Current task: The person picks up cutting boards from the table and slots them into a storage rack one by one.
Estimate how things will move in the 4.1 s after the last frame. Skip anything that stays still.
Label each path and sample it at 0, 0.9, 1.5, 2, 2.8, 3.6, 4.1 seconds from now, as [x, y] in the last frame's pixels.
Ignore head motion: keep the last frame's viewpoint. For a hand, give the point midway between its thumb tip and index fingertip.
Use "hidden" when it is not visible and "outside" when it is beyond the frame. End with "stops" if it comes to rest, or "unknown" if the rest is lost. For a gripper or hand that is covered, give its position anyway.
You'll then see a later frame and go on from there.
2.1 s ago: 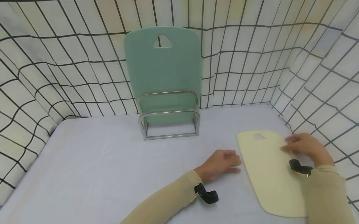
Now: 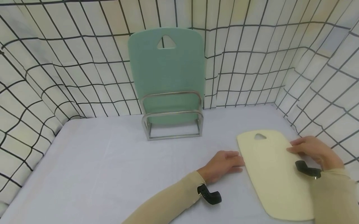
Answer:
cream cutting board: [275, 172] [275, 170] [272, 170] [270, 169] [265, 168] [262, 167] [262, 167]
left hand: [233, 158] [234, 158] [231, 156] [229, 153] [228, 152] [226, 153] [225, 154]
right hand: [282, 147] [281, 146] [278, 145] [277, 144] [272, 145] [269, 143] [268, 143]

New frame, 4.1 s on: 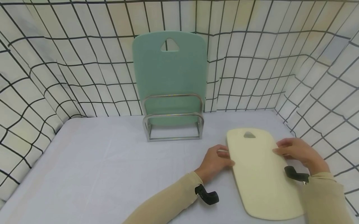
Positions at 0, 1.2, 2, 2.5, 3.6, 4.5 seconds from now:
cream cutting board: [261, 171] [259, 170] [257, 169] [255, 168] [245, 170] [234, 169]
left hand: [225, 157] [224, 156] [223, 155] [221, 153] [212, 157] [201, 156]
right hand: [267, 148] [264, 148] [263, 147] [261, 146] [251, 147] [242, 146]

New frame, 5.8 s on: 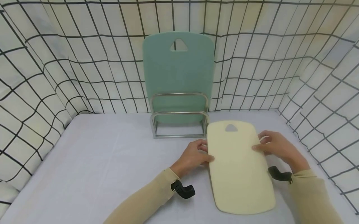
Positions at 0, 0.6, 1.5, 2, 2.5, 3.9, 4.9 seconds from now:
cream cutting board: [238, 166] [238, 162] [235, 157] [234, 154] [233, 151] [227, 145] [222, 143]
left hand: [206, 152] [205, 149] [203, 145] [201, 142] [200, 139] [193, 135] [186, 135]
right hand: [247, 143] [248, 140] [248, 136] [247, 134] [247, 131] [245, 128] [242, 127]

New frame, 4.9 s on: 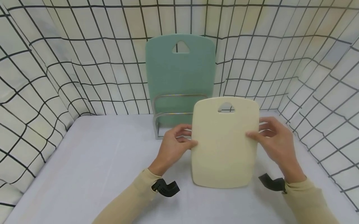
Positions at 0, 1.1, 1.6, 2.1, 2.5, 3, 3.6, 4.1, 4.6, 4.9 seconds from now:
cream cutting board: [224, 143] [214, 138] [209, 135] [206, 132] [202, 130] [198, 128] [193, 126] [187, 123] [184, 122] [184, 121]
left hand: [189, 135] [179, 131] [174, 129] [170, 127] [166, 126] [161, 124] [155, 122] [149, 120] [147, 119] [146, 119]
right hand: [244, 127] [235, 124] [231, 120] [228, 118] [225, 116] [221, 113] [216, 111] [210, 109] [208, 108] [206, 107]

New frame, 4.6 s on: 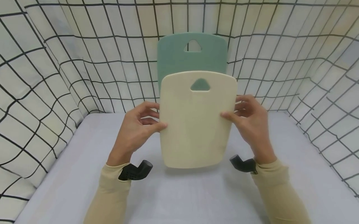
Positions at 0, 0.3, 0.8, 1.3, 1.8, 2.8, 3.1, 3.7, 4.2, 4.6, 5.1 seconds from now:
cream cutting board: [196, 121] [195, 120] [195, 120] [191, 122] [187, 123] [181, 123] [180, 122] [173, 119] [167, 114] [161, 111] [153, 107]
left hand: [158, 118] [157, 117] [158, 117] [154, 120] [150, 121] [143, 121] [141, 120] [134, 114] [128, 110] [122, 108] [114, 104]
right hand: [220, 107] [218, 107] [218, 107] [215, 110] [210, 111] [205, 113] [204, 113] [197, 113] [192, 108] [187, 106] [179, 103]

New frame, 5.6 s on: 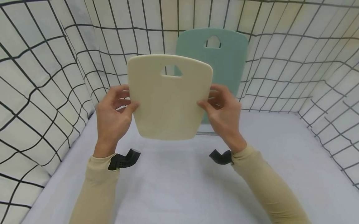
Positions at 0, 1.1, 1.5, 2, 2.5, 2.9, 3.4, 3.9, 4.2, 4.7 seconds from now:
cream cutting board: [168, 99] [159, 97] [156, 96] [150, 95] [146, 94] [144, 94] [141, 92] [145, 91] [145, 90] [144, 88]
left hand: [130, 96] [120, 92] [116, 91] [112, 90] [109, 89] [108, 89] [105, 89] [109, 88] [110, 86] [109, 84]
right hand: [195, 95] [186, 93] [182, 94] [177, 92] [173, 91] [170, 91] [167, 88] [169, 86] [170, 85] [168, 83]

